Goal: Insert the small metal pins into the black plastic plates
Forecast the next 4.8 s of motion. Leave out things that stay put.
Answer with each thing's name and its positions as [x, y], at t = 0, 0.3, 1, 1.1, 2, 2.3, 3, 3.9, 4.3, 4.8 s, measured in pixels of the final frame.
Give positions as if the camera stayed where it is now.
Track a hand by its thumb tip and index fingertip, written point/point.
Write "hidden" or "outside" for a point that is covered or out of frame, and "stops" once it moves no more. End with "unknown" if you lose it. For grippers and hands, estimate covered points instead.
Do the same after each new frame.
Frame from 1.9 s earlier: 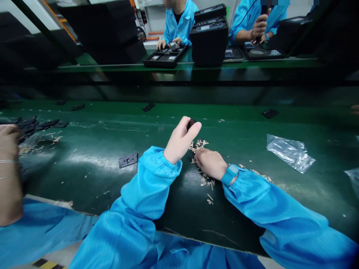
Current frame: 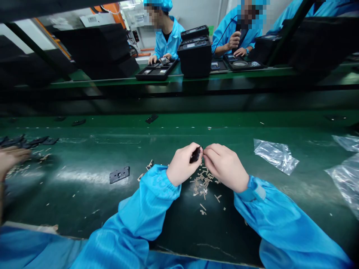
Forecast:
black plastic plate: [195, 155] [199, 160] [195, 157] [196, 158] [191, 159] [190, 154] [200, 149] [197, 151] stops
small metal pin: hidden [205, 155] [206, 154] [205, 155] [207, 161] [210, 158] [216, 153] [212, 157] stops
left hand: [201, 155]/[201, 156] [201, 159]/[204, 157] [203, 158]/[202, 160] [204, 159]/[202, 161] [207, 162]/[203, 163] [204, 158]/[206, 153] [201, 152]/[196, 150] [200, 157]/[192, 156] stops
right hand: [205, 156]/[203, 158] [207, 155]/[204, 161] [212, 156]/[209, 158] [209, 157]/[206, 158] [212, 160]/[209, 161] [216, 155]/[215, 158] [221, 154]/[224, 157] [215, 160]/[215, 164] stops

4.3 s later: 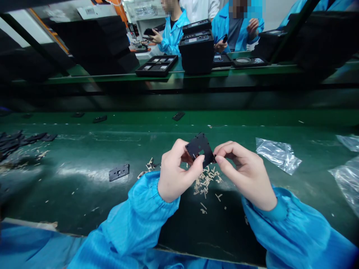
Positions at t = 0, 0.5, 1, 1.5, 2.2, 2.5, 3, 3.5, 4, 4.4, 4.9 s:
black plastic plate: [200, 150] [200, 151] [201, 151] [201, 151] [199, 153] [198, 156] [203, 157] [203, 152] [203, 151] [194, 151] [191, 155]
left hand: [202, 157]/[195, 155] [202, 157]/[196, 154] [203, 157]/[196, 155] [203, 156]/[196, 155] [197, 156]/[195, 150] [197, 158]/[195, 152] [207, 156]/[201, 151] [205, 151]/[200, 150] [206, 151]/[201, 151] [212, 167]/[197, 149] [210, 172]/[191, 155]
right hand: [217, 157]/[218, 161] [218, 158]/[219, 161] [217, 157]/[221, 162] [217, 157]/[221, 162] [216, 166]/[220, 172] [213, 171]/[222, 176] [214, 167]/[218, 175] [217, 160]/[218, 170] [219, 157]/[219, 168] [214, 164]/[214, 176] [210, 174]/[215, 184]

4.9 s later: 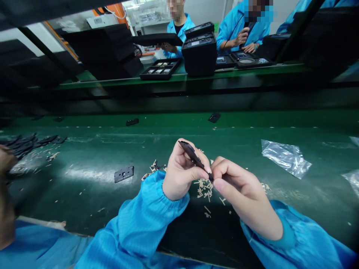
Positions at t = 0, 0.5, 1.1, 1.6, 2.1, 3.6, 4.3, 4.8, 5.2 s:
black plastic plate: hidden hidden hidden hidden hidden hidden hidden [199, 150] [185, 120]
left hand: [214, 175]/[195, 157] [211, 170]/[196, 156] [210, 161]/[198, 154] [209, 159]/[197, 151] [209, 156]/[198, 155] [212, 164]/[206, 157] [216, 163]/[209, 154] [211, 149]/[204, 145] [189, 117]/[187, 118]
right hand: [213, 177]/[219, 188] [212, 177]/[216, 187] [213, 174]/[215, 182] [211, 171]/[213, 179] [214, 168]/[217, 183] [221, 173]/[220, 185] [217, 171]/[223, 185] [210, 160]/[216, 166] [206, 159]/[208, 161]

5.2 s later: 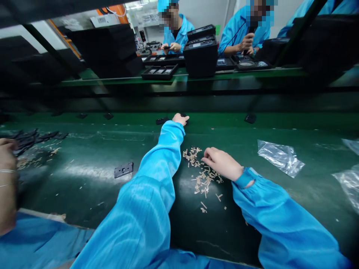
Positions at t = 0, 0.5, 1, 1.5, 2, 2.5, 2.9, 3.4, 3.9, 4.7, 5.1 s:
black plastic plate: [185, 119] [193, 115] stops
small metal pin: hidden hidden hidden hidden [175, 160] [191, 161] [194, 159] stops
left hand: [189, 116]/[186, 118] [198, 118]/[197, 119] [171, 157]/[173, 155] [172, 164]/[175, 163] [171, 157]/[174, 160] [191, 162]/[191, 165] [192, 162]/[193, 163] stops
right hand: [204, 158]/[206, 159] [195, 160]/[195, 156] [200, 152]/[199, 154] [196, 158]/[195, 161] [189, 165]/[187, 167] [194, 161]/[191, 164] [197, 160]/[195, 163] [198, 161]/[194, 164] [199, 160]/[197, 164] [198, 161]/[194, 164] [195, 161]/[193, 162]

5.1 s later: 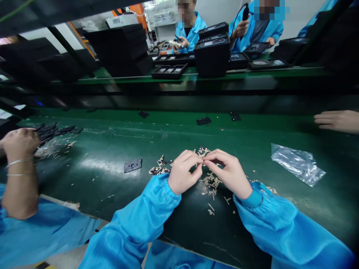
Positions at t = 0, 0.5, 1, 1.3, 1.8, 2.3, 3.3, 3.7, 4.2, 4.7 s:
black plastic plate: [132, 166] [132, 166] [132, 166] [132, 166] [132, 166] [132, 166] [133, 163] [171, 153] [209, 144] [217, 160]
small metal pin: [204, 160] [203, 160] [204, 160] [204, 160] [204, 161] [212, 162] [208, 161] [208, 160] [224, 139] [224, 151]
left hand: [201, 163]/[204, 165] [201, 163]/[206, 165] [201, 163]/[206, 165] [202, 164]/[205, 166] [202, 164]/[205, 166] [195, 161]/[199, 162] [138, 167]/[137, 158] [170, 153]/[169, 153] [205, 142]/[200, 134] [214, 158]/[213, 163]
right hand: [205, 161]/[202, 162] [205, 162]/[202, 162] [208, 162]/[202, 164] [209, 162]/[203, 165] [208, 162]/[205, 166] [214, 160]/[215, 169] [207, 161]/[211, 164] [208, 162]/[211, 165] [219, 152]/[226, 141] [226, 153]/[228, 157]

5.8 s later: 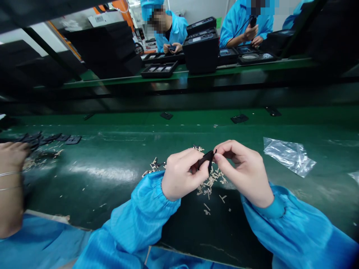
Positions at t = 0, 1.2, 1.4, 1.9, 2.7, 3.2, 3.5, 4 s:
black plastic plate: [205, 161] [209, 166] [210, 166] [206, 172] [203, 176] [199, 184] [199, 185] [202, 187]
small metal pin: [215, 152] [217, 154] [217, 155] [219, 160] hidden hidden hidden hidden
left hand: [206, 161]/[205, 168] [207, 164]/[205, 169] [208, 165]/[205, 173] [206, 165]/[203, 168] [208, 172]/[201, 176] [208, 181]/[202, 188] [206, 178]/[203, 188] [199, 174]/[198, 184]
right hand: [217, 155]/[217, 159] [218, 158]/[220, 162] [217, 159]/[220, 163] [218, 162]/[220, 165] [211, 179]/[216, 187] [207, 192]/[213, 200] [207, 193]/[212, 199] [210, 192]/[214, 197]

